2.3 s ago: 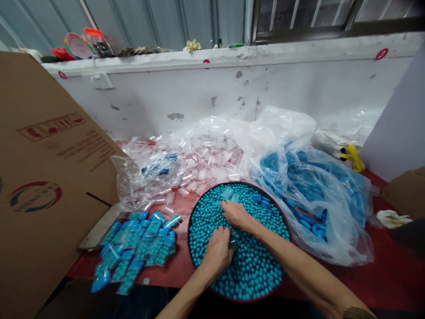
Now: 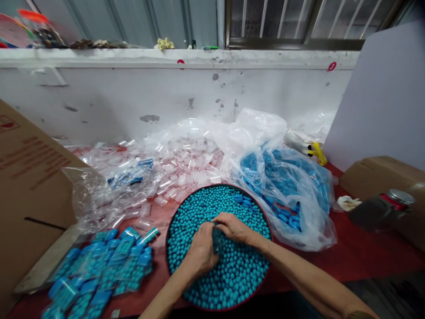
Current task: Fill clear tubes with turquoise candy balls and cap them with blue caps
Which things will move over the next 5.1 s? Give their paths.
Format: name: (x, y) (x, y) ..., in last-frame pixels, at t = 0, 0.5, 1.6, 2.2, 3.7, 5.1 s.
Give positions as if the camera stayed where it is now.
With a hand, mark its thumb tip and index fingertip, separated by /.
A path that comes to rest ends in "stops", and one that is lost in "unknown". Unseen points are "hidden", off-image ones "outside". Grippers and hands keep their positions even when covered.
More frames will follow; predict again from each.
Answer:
clear candy tube: (217, 237) (214, 242) (203, 238) (217, 226) (213, 233) (213, 244)
blue cap: hidden hidden hidden hidden (233, 227) (219, 236)
left hand: (212, 252)/(215, 226) (213, 249)/(211, 228) (202, 249)/(198, 230) (226, 231)/(212, 210) (217, 234)/(212, 225) (216, 240)/(215, 237)
right hand: (217, 227)/(211, 227) (225, 271)/(222, 268) (226, 200)/(223, 201) unknown

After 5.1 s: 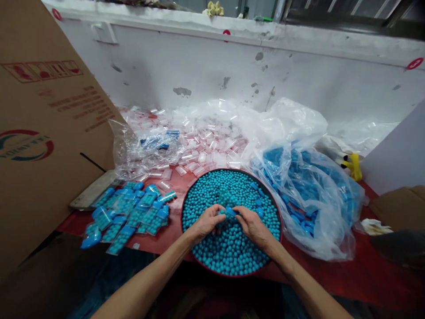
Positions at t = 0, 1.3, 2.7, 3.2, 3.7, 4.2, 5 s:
clear candy tube: (222, 219) (224, 222) (167, 208) (158, 222) stops
blue cap: (230, 214) (227, 215) (173, 201) (164, 213) stops
clear candy tube: hidden hidden hidden (228, 204) (229, 208) (227, 211) (229, 217)
blue cap: hidden hidden hidden (254, 196) (242, 206) (236, 203) (233, 210)
left hand: (227, 216)/(226, 214) (230, 221)/(229, 212) (173, 206)/(172, 195) (231, 206)/(230, 199) (235, 211)/(233, 207) (231, 208)/(231, 208) (235, 212)/(236, 203)
right hand: (237, 217)/(231, 212) (235, 213)/(239, 200) (248, 210)/(246, 203) (249, 199)/(250, 194) (246, 208)/(240, 201) (243, 205)/(236, 199) (240, 213)/(232, 212)

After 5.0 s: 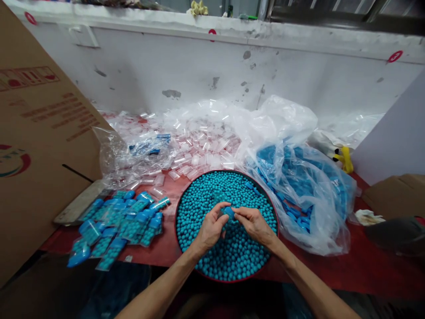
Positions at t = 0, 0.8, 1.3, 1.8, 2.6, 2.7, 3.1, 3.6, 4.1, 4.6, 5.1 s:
clear candy tube: (224, 220) (226, 227) (226, 232) (157, 209) (165, 208) stops
blue cap: (228, 213) (224, 215) (224, 219) (160, 202) (156, 206) stops
clear candy tube: hidden hidden hidden hidden (221, 206) (221, 208) (220, 211) (221, 216) (224, 220) (223, 223) (221, 224)
blue cap: hidden hidden hidden (246, 190) (227, 201) (226, 203) (228, 204) (226, 209) (226, 211) (225, 215) (225, 217)
left hand: (230, 215)/(231, 205) (229, 219)/(229, 203) (229, 222)/(230, 218) (162, 205)/(160, 197) (224, 209)/(223, 202) (224, 209)/(223, 204) (224, 209)/(224, 207) (226, 214)/(227, 207) (230, 217)/(228, 203) (227, 219)/(226, 209) (227, 222)/(226, 209)
right hand: (234, 215)/(227, 214) (221, 246)/(225, 204) (219, 244)/(224, 212) (244, 196)/(242, 186) (230, 202)/(225, 200) (230, 204)/(225, 201) (232, 205)/(230, 195) (230, 212)/(226, 205) (234, 213)/(227, 205) (229, 229)/(227, 210) (230, 215)/(231, 204)

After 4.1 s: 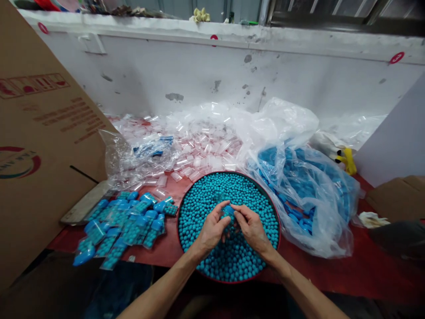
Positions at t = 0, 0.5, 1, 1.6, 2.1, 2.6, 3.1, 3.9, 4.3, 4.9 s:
clear candy tube: (226, 221) (225, 223) (223, 224) (226, 233) (190, 211) (130, 213) hidden hidden hidden hidden
blue cap: (228, 212) (227, 215) (227, 217) (224, 220) (194, 204) (133, 206) hidden hidden hidden hidden
clear candy tube: hidden hidden hidden hidden hidden hidden (218, 199) (222, 198) (221, 197) (217, 211)
left hand: (232, 218)/(231, 204) (229, 219)/(228, 210) (229, 223)/(229, 210) (231, 224)/(230, 217) (194, 209)/(194, 199) (136, 206)/(131, 199) (221, 200)/(219, 194) (223, 199)/(221, 192) (222, 199)/(220, 192) (221, 211)/(218, 204)
right hand: (236, 214)/(229, 206) (231, 230)/(229, 211) (232, 216)/(233, 205) (219, 243)/(225, 213) (241, 226)/(240, 209) (275, 206)/(276, 200) (280, 195)/(279, 189) (271, 190)/(272, 188) (275, 187)/(273, 188) (252, 211)/(243, 206)

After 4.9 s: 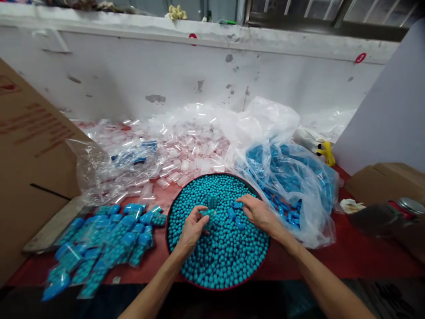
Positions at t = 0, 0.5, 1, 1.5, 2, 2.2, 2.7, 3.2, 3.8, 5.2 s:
clear candy tube: (207, 218) (209, 221) (211, 227) (212, 227) (216, 231) (214, 230) (215, 232) (213, 233) (216, 233) (220, 239)
blue cap: (238, 206) (230, 205) (216, 218) (217, 219) (220, 222) (220, 220) (219, 224) (219, 225) (222, 222) (220, 229)
left hand: (210, 218)/(208, 211) (214, 220)/(214, 213) (217, 225)/(217, 212) (219, 227)/(218, 209) (222, 233)/(218, 212) (221, 233)/(220, 215) (220, 234)/(217, 212) (219, 236)/(216, 211) (221, 245)/(219, 217) (223, 242)/(221, 218)
right hand: (242, 213)/(233, 209) (232, 208)/(230, 208) (223, 222)/(216, 220) (226, 222)/(219, 218) (227, 224)/(223, 223) (229, 221)/(224, 215) (227, 226)/(221, 222) (227, 231)/(220, 224) (229, 230)/(222, 221) (219, 265)/(219, 221)

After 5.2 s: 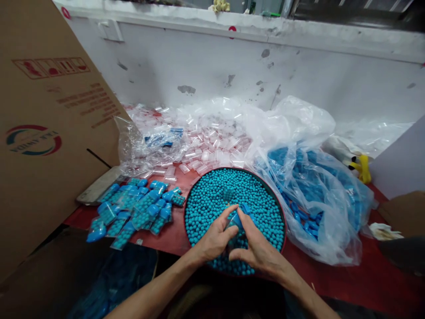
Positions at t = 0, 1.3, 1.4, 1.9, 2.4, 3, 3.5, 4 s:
clear candy tube: (236, 226) (149, 238) (149, 238) hidden hidden hidden hidden hidden
clear candy tube: hidden hidden (223, 195) (226, 194) (225, 200) (230, 210) (233, 212) (236, 217)
blue cap: (244, 209) (243, 203) (245, 200) (253, 193) (243, 193) (235, 203) stops
left hand: (239, 229)/(238, 207) (214, 195)/(212, 188) (225, 196)/(222, 188) (229, 195)/(229, 192) (229, 200)/(230, 196) (236, 207)/(237, 199) (237, 214)/(237, 206) (240, 211)/(241, 202)
right hand: (231, 249)/(236, 210) (245, 207)/(248, 208) (246, 205)/(247, 205) (250, 196)/(251, 191) (246, 199)/(240, 191) (241, 207)/(234, 209) (245, 205)/(242, 199) (227, 230)/(235, 200)

